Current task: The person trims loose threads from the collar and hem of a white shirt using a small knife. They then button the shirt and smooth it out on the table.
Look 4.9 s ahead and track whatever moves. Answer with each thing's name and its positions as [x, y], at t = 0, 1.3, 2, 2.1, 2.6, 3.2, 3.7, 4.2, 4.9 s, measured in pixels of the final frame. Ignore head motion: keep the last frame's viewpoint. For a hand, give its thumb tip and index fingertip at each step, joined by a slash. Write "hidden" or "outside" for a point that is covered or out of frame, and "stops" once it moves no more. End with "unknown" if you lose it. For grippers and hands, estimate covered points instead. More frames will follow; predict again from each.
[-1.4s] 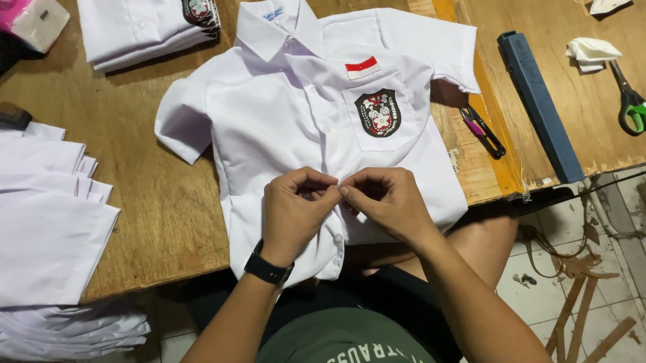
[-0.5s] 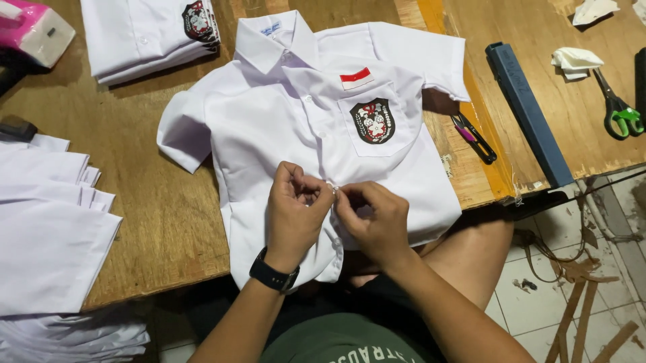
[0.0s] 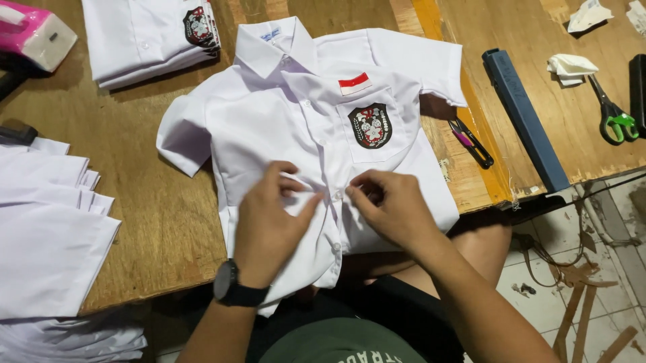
white short-sleeved shirt with badge: [321, 156] [309, 96] [309, 100] [310, 102] [310, 98] [311, 96] stops
left hand: [322, 197]/[297, 172] [315, 185]/[313, 169] [312, 137]/[317, 136] [315, 139]/[317, 139] [314, 136]/[312, 140] [323, 133]/[324, 130] stops
right hand: [350, 191]/[352, 186] [330, 165]/[341, 153] [326, 142]/[336, 144] [327, 141]/[339, 140] [319, 148]/[334, 144] [331, 133]/[331, 138] [328, 134]/[335, 138] [325, 134]/[330, 137] [331, 129]/[331, 132]

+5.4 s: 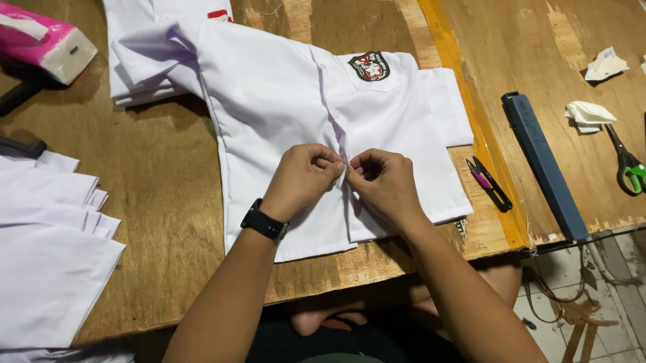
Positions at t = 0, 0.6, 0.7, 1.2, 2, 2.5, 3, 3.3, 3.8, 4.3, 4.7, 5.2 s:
left hand: [340, 169]/[341, 166] [340, 167]/[340, 164] [340, 166]/[340, 163] [340, 165]/[343, 162] [337, 156]/[337, 159] [339, 156]/[338, 159] [337, 156]/[339, 159] [335, 157]/[339, 158] [343, 160]/[331, 143] [339, 156]/[335, 138] [335, 153]/[312, 142] [349, 160]/[324, 137]
right hand: [343, 168]/[350, 170] [352, 169]/[350, 169] [351, 169]/[349, 170] [345, 174]/[343, 170] [340, 173]/[341, 167] [340, 177]/[342, 168] [344, 174]/[341, 168] [340, 179]/[337, 172] [338, 183]/[338, 174] [342, 164]/[344, 164] [345, 161]/[346, 164] [354, 156]/[350, 161]

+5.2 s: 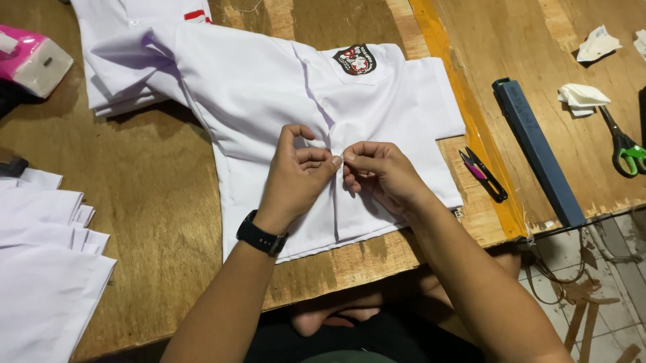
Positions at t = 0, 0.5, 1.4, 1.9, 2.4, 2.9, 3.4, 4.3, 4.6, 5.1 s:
white short-sleeved shirt with badge: [323, 119] [320, 124] [320, 152] [322, 150] [323, 150] [322, 150] [317, 157] [319, 154] stops
black and pink thread snips: [485, 175] [485, 175] [485, 175] [485, 175] [485, 175] [481, 169] [404, 274] [381, 262] [387, 249] [386, 258]
left hand: [338, 159]/[311, 137] [321, 192]/[301, 161] [358, 286]/[352, 238] [352, 278]/[350, 237] [354, 279]/[352, 240] [344, 270]/[329, 256] [341, 265]/[330, 239] [342, 264]/[344, 245] [341, 259]/[344, 243] [352, 257]/[348, 239]
right hand: [343, 155]/[340, 160] [340, 181]/[342, 165] [357, 299]/[349, 278] [388, 238]/[390, 236] [507, 214]/[507, 225] [474, 174]/[492, 163] [360, 276]/[374, 250] [355, 256]/[352, 250] [365, 243]/[355, 244] [360, 243]/[358, 238]

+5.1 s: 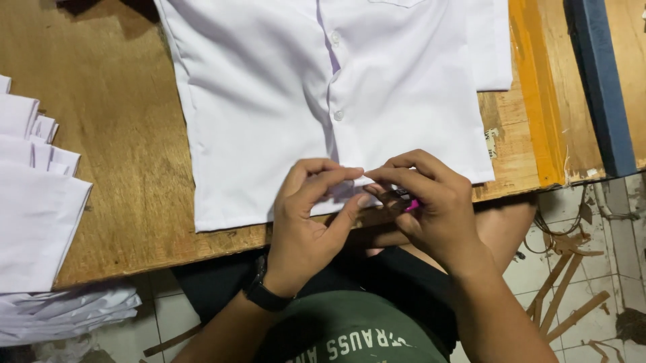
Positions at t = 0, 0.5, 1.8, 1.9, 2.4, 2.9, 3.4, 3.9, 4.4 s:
white short-sleeved shirt with badge: [335, 61] [338, 23] [327, 4] [327, 7] outside outside outside outside outside
black and pink thread snips: [406, 200] [476, 79] [419, 63] [417, 62] [407, 28] [384, 62] [382, 64] [377, 66] [374, 68]
left hand: [365, 196]/[363, 174] [398, 81]/[401, 75] [376, 75]/[365, 75] [377, 75]/[366, 78] [357, 53]/[353, 61] [339, 36]/[336, 45] [339, 35]/[338, 42] [339, 38]/[338, 44] [338, 41]/[337, 43]
right hand: [375, 181]/[373, 175] [401, 91]/[407, 103] [386, 78]/[386, 83] [385, 77]/[385, 84] outside/[371, 44] [380, 56]/[369, 50] [377, 62]/[369, 44] [375, 62]/[365, 45] [371, 61]/[364, 48]

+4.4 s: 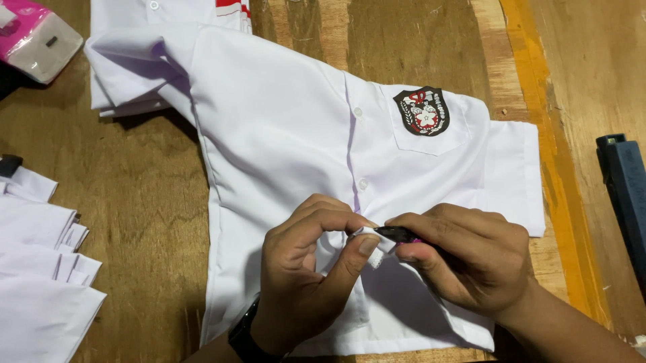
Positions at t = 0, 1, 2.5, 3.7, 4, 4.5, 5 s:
white short-sleeved shirt with badge: [355, 182] [353, 187] [354, 226] [354, 215] [348, 303] outside [334, 291]
black and pink thread snips: [404, 236] [462, 177] [592, 272] stops
left hand: [371, 235]/[369, 232] [379, 296]/[375, 293] [383, 336]/[376, 275] [244, 144]/[231, 144] [203, 319]/[177, 244] outside/[195, 325] [211, 289]/[151, 237]
right hand: [403, 250]/[395, 224] [478, 181]/[449, 162] [498, 207]/[493, 227] [455, 158]/[465, 149] [488, 316]/[480, 254] [474, 319]/[478, 302] [456, 249]/[477, 231]

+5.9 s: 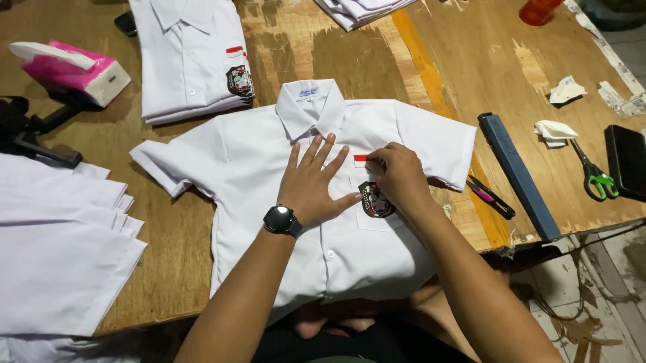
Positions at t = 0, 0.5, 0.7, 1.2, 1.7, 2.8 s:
left hand: [362, 195]/[347, 150] [361, 195]/[347, 151] [361, 194]/[345, 152] [350, 184]/[342, 159] [349, 177]/[340, 161] [344, 177]/[339, 162]
right hand: [371, 164]/[369, 160] [379, 161]/[385, 163] [429, 191]/[435, 184] [397, 198]/[412, 183] [276, 247]/[285, 210] [296, 254]/[302, 207]

